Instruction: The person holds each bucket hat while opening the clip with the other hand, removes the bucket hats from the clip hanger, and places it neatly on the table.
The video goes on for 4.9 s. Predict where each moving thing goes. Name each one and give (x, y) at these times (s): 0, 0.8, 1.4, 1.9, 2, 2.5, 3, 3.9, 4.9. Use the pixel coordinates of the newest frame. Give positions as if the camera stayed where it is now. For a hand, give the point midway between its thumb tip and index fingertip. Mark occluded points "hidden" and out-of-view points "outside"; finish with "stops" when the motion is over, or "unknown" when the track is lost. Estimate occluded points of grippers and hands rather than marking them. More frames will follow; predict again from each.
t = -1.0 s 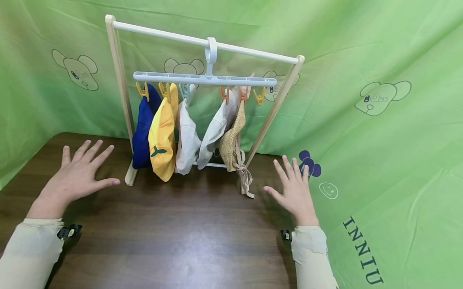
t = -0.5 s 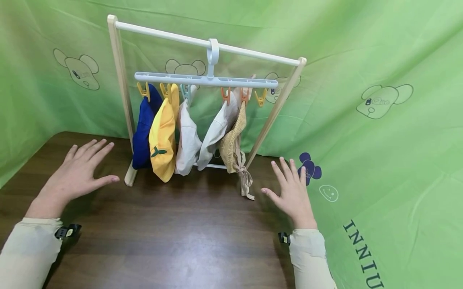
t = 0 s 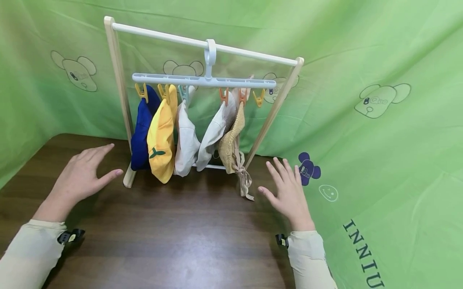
left hand: (130, 159) (128, 149) (131, 139) (140, 126) (141, 123) (148, 107) (152, 97) (155, 89) (161, 89)
right hand: (275, 176) (262, 179) (243, 182) (221, 186) (216, 186) (201, 184) (187, 182) (165, 186) (149, 180)

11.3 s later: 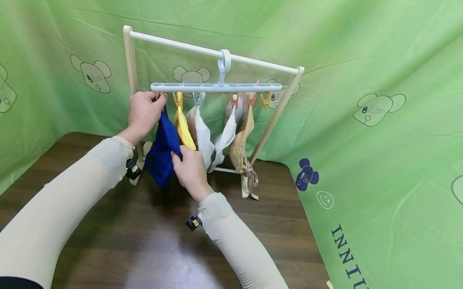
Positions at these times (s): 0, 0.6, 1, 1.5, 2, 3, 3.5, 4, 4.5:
blue bucket hat: (163, 149) (163, 151) (164, 152) (168, 154) (168, 157) (172, 168) (175, 171) (168, 180) (165, 184)
right hand: (185, 153) (186, 155) (188, 157) (192, 160) (194, 163) (201, 162) (203, 163) (195, 168) (192, 166)

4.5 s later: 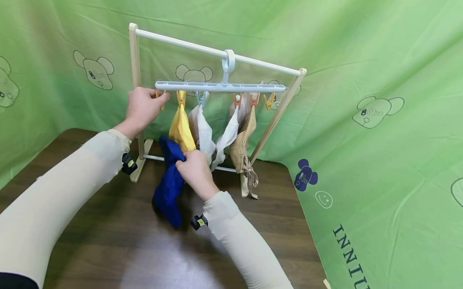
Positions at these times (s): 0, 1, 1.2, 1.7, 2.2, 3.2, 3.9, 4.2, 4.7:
blue bucket hat: (169, 182) (160, 186) (158, 186) (153, 185) (149, 184) (132, 182) (129, 193) stops
right hand: (195, 164) (183, 164) (181, 164) (172, 163) (163, 157) (143, 179) (152, 182) (155, 180) (164, 180)

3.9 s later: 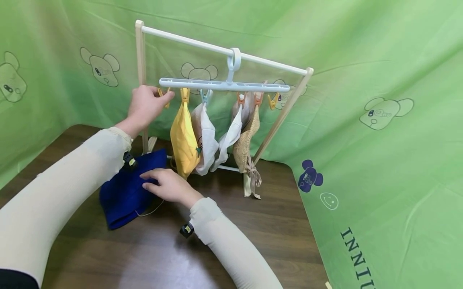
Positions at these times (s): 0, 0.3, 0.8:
right hand: (154, 181) (157, 179) (166, 178)

